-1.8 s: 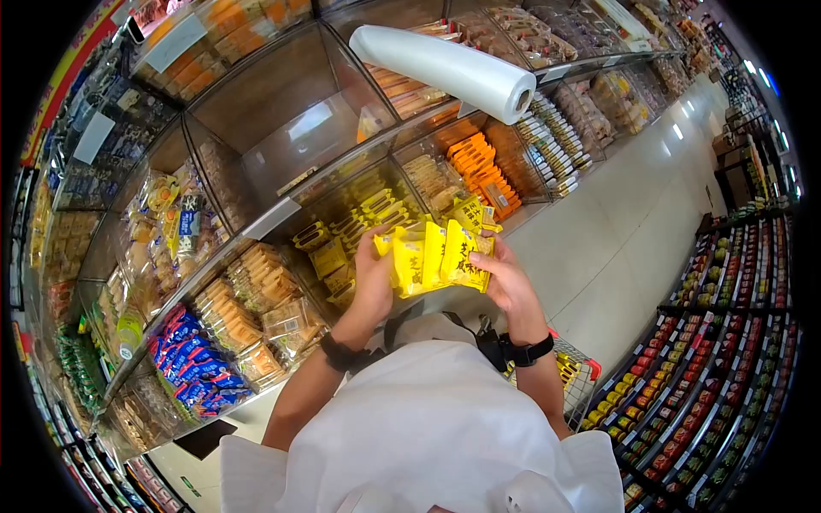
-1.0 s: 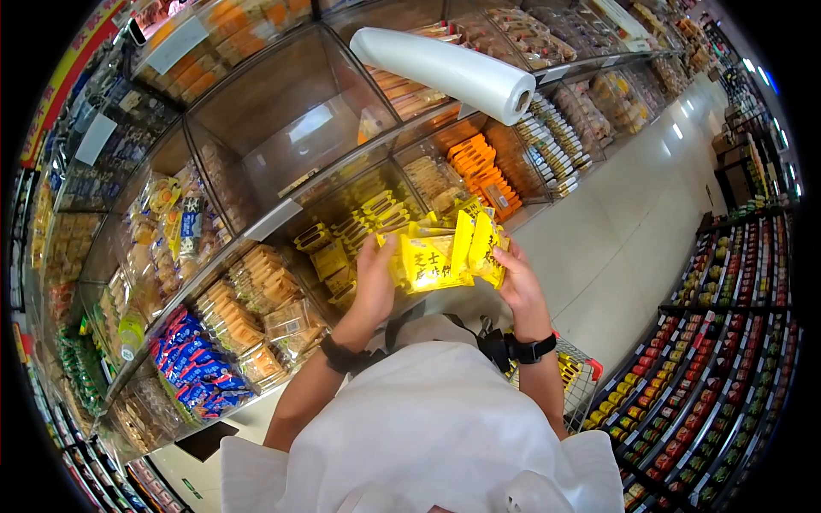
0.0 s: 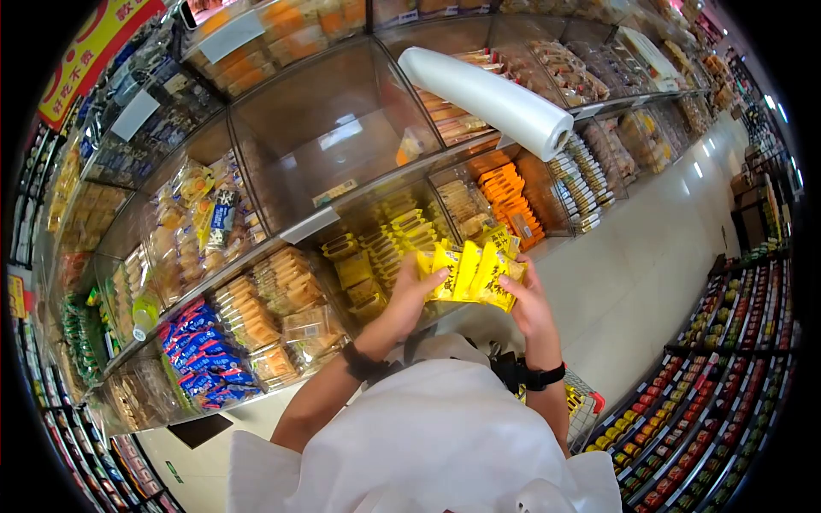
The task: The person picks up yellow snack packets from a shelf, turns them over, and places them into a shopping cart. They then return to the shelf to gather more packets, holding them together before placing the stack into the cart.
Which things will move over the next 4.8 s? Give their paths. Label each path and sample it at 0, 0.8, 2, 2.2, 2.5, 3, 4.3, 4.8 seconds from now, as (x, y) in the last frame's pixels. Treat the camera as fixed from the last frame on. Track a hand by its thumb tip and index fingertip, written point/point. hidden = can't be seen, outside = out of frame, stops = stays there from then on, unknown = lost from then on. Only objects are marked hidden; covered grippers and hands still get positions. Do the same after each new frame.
stack of yellow snack packets: (471, 273) (466, 268) (455, 274) (452, 274) stops
left hand: (445, 270)/(437, 252) (438, 273)/(428, 244) (422, 270)/(421, 241) (416, 265)/(418, 242) (410, 263)/(417, 242) (403, 259)/(411, 242) stops
right hand: (500, 278)/(510, 254) (481, 283)/(491, 248) (471, 315)/(484, 255) (467, 316)/(482, 258) (468, 316)/(480, 261) stops

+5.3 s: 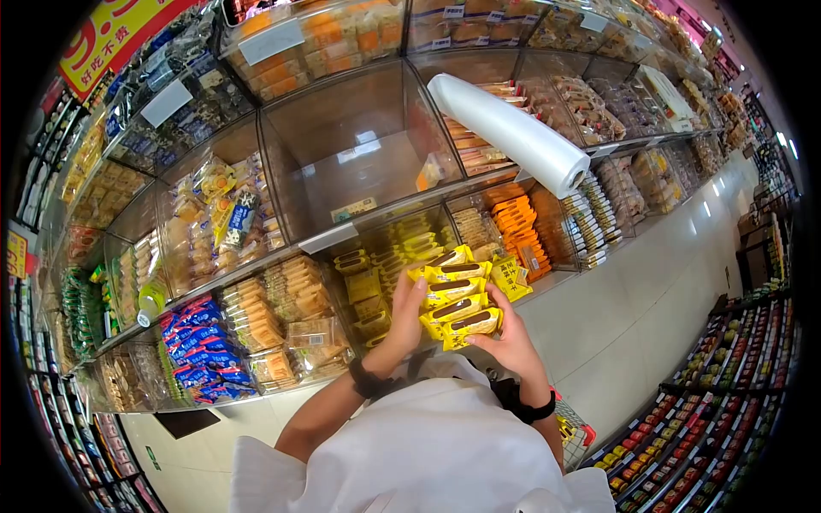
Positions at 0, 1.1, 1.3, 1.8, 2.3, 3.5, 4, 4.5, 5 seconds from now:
stack of yellow snack packets: hidden (463, 341) (460, 352) (459, 344) (473, 313) (460, 298) (472, 289) (460, 276) (460, 264)

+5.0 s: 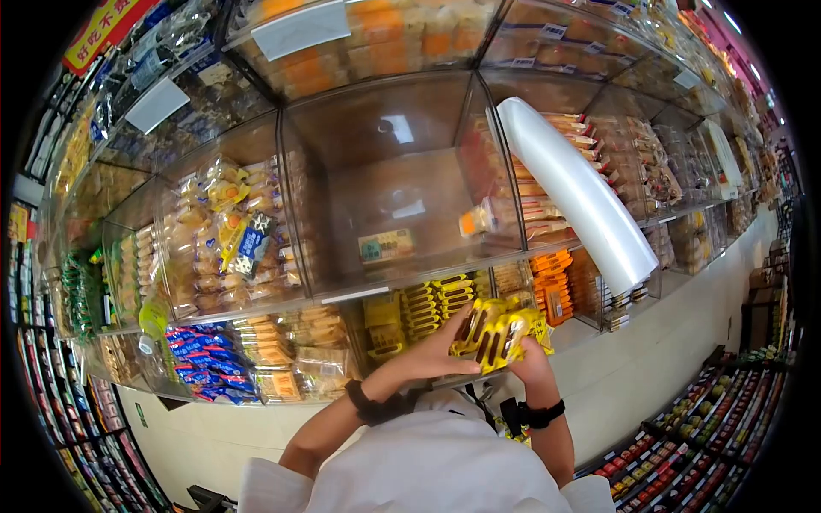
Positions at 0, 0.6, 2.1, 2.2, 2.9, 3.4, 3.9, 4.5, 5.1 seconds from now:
stack of yellow snack packets: (495, 336) (489, 314) (444, 372) (441, 372) (462, 367) (428, 376) (416, 374) (452, 401) (506, 417)
wire shopping cart with red corners: (561, 491) (561, 491) (534, 456) (533, 455) (527, 452) (528, 441) (527, 441) (480, 477) (480, 477)
left hand: (480, 371)/(468, 304) (489, 340)/(447, 288) (445, 384)/(422, 317) (442, 383)/(417, 318) (465, 379)/(434, 306) (431, 397)/(388, 318) (419, 398)/(377, 320) (447, 429)/(470, 359) (503, 395)/(524, 346)
right hand: (500, 353)/(500, 325) (496, 328)/(505, 304) (509, 439)/(522, 436) (501, 438)/(511, 434) (495, 424)/(498, 421) (488, 416)/(490, 414) (488, 410)/(493, 411) (443, 433)/(468, 362) (488, 435)/(532, 401)

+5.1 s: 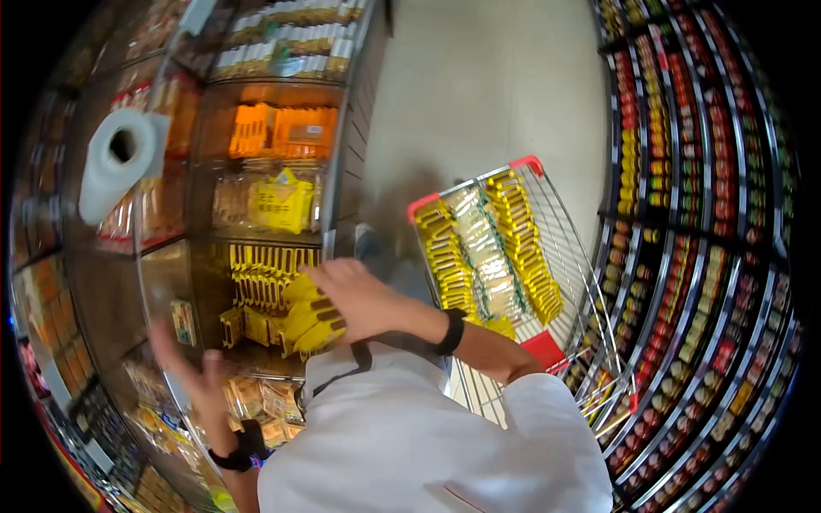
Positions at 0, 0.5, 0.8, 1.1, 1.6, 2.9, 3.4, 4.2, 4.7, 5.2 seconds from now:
stack of yellow snack packets: (312, 312) (494, 259) (512, 318) (498, 311) (489, 312) hidden hidden hidden hidden hidden
left hand: (219, 349)/(160, 324) (136, 334)/(137, 340) (130, 343)/(135, 344) (129, 344)/(135, 342) (128, 343)/(133, 338) (141, 339)/(148, 347) stops
right hand: (337, 335)/(307, 267) (487, 273)/(518, 248) (518, 323)/(523, 294) (503, 317)/(490, 302) (491, 326)/(481, 312) (271, 329)/(273, 307) (264, 326)/(273, 314) (260, 331)/(243, 323) (251, 331)/(239, 330) (239, 319)/(227, 296)

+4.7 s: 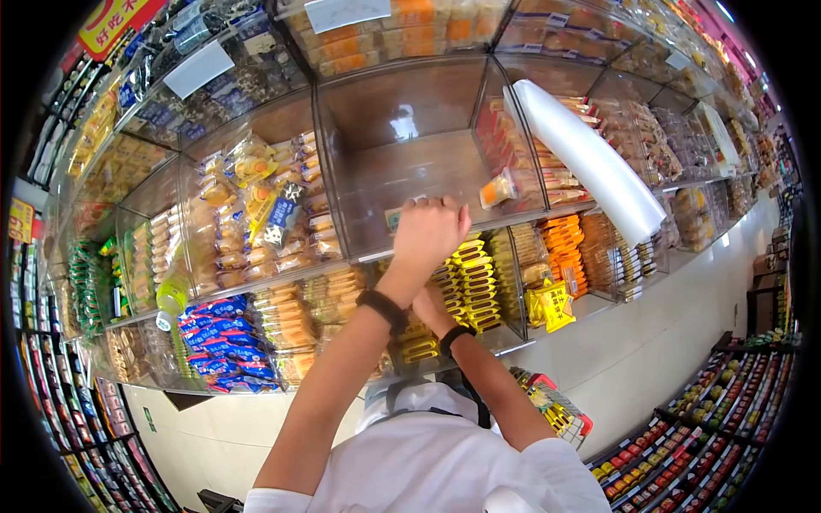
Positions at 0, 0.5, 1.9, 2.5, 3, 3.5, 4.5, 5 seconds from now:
small bunch of yellow snack packets: hidden (457, 286) (491, 305) (561, 309) stops
right hand: (411, 291)/(408, 278) (461, 299)/(474, 279) (500, 320)/(509, 306) (568, 307)/(579, 311) (570, 314)/(576, 312) (575, 309)/(590, 315) (416, 329)/(409, 319) (423, 358)/(420, 336)

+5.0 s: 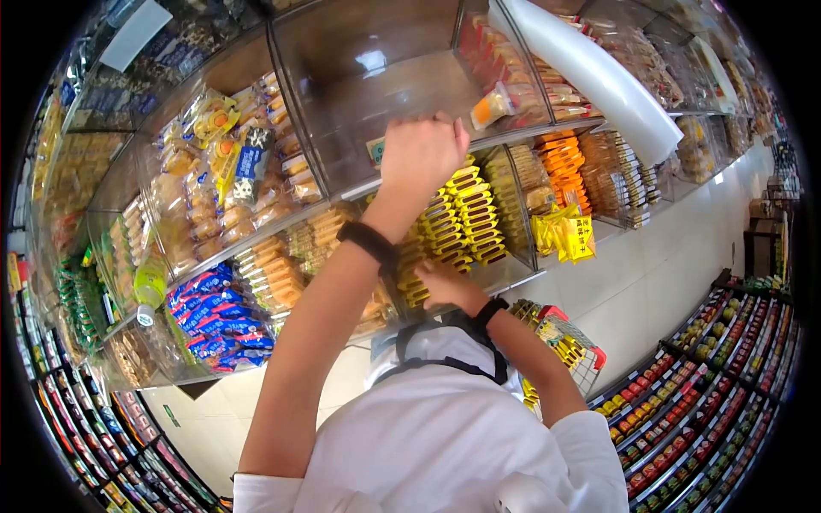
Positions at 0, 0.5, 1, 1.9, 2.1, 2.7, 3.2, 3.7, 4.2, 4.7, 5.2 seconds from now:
few yellow cheese cracker packets: (414, 285) (414, 268) (416, 264) (518, 260) (512, 268) (501, 269) (489, 261) (504, 120) outside outside (367, 4)
left hand: (457, 123)/(438, 134) (456, 124)/(437, 132) (456, 126)/(438, 135) (475, 134)/(436, 147) (483, 151)/(444, 150) (477, 161)/(445, 155) (476, 161)/(446, 148) (459, 158)/(450, 143) (335, 3)/(344, 5) (347, 4)/(365, 16) (356, 11)/(366, 23)
right hand: (428, 300)/(422, 277) (418, 288)/(406, 273) (426, 268)/(422, 252) (512, 258)/(527, 227) (507, 265)/(524, 230) (499, 266)/(515, 231) (490, 264)/(506, 234) (521, 163)/(530, 126) outside (397, 18)/(387, 18) (391, 26)/(376, 22)

